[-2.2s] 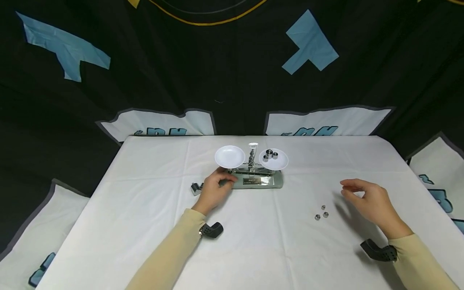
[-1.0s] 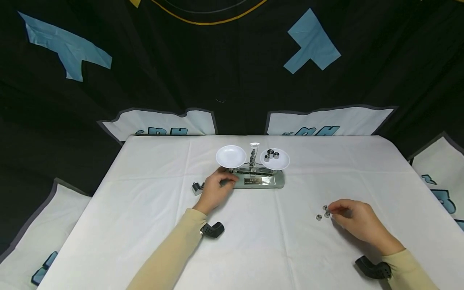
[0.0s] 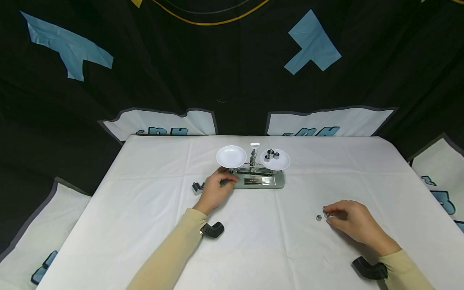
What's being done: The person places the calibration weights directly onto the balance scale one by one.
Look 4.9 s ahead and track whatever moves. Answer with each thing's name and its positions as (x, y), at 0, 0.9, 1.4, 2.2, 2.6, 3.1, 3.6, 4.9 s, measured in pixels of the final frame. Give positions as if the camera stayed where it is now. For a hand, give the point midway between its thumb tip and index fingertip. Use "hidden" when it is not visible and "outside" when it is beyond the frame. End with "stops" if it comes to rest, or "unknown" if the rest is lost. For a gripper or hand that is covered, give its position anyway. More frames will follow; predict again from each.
small steel hex nut: (327, 215) (327, 214) (329, 206) (313, 178) (300, 165) (287, 157) (278, 156) (275, 157)
right hand: (319, 214) (320, 214) (321, 206) (305, 178) (294, 165) (280, 158) (272, 157) (270, 158)

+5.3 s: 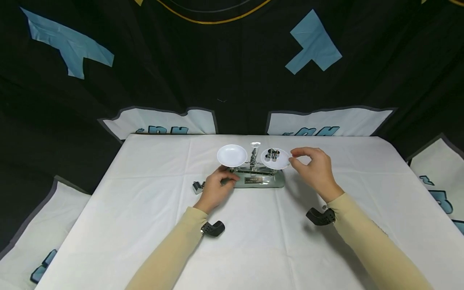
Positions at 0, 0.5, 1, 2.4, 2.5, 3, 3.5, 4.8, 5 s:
small steel hex nut: (324, 207) (324, 207) (324, 207) (325, 207) (325, 207) (324, 207) (323, 203) (303, 164) (297, 158)
right hand: (286, 155) (322, 171) (327, 189) (317, 207) (317, 207) (316, 207) (317, 203) (297, 164) (291, 158)

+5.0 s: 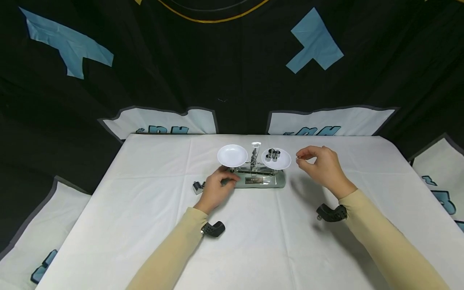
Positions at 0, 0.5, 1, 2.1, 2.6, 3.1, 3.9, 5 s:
small steel hex nut: (298, 158) (287, 154) (280, 155) stops
small steel hex nut: (319, 217) (319, 217) (319, 217) (319, 217) (319, 217) (319, 217) (319, 216) (316, 200)
right hand: (292, 158) (282, 154) (277, 157) (302, 157) (330, 190) (319, 210) (311, 215) (308, 201)

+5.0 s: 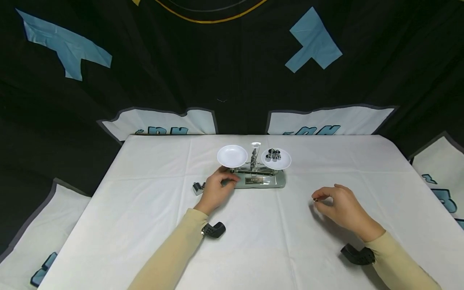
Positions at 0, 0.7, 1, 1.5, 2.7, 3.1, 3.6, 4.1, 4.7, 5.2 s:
small steel hex nut: (316, 200) (304, 166) (294, 158) (280, 158) stops
right hand: (308, 201) (296, 166) (287, 159) (274, 158) (274, 159) (274, 159) (291, 156) (306, 166) (281, 180) (268, 183)

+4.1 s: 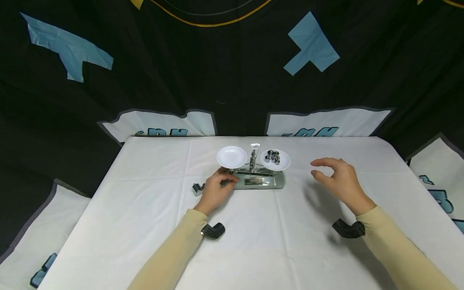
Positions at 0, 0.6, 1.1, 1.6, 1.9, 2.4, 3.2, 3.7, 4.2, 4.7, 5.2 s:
left hand: (230, 181) (231, 182) (230, 182) (231, 181) (230, 182) (230, 182) (203, 176) (194, 182) (197, 185) (197, 186) (190, 179)
right hand: (305, 167) (280, 181) (267, 184) (263, 183) stops

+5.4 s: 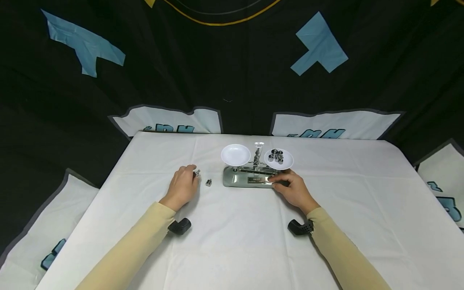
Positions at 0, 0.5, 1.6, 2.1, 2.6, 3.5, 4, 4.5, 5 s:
large chrome calibration weight: (196, 174) (200, 155) (240, 152) stops
small chrome calibration weight: (209, 183) (209, 183) (209, 183) (209, 183) (209, 183) (209, 183) (209, 182) (209, 181) (205, 154)
left hand: (192, 170) (198, 154) (237, 153) (237, 153) (236, 149) (202, 157) (205, 181) (204, 181) (203, 154)

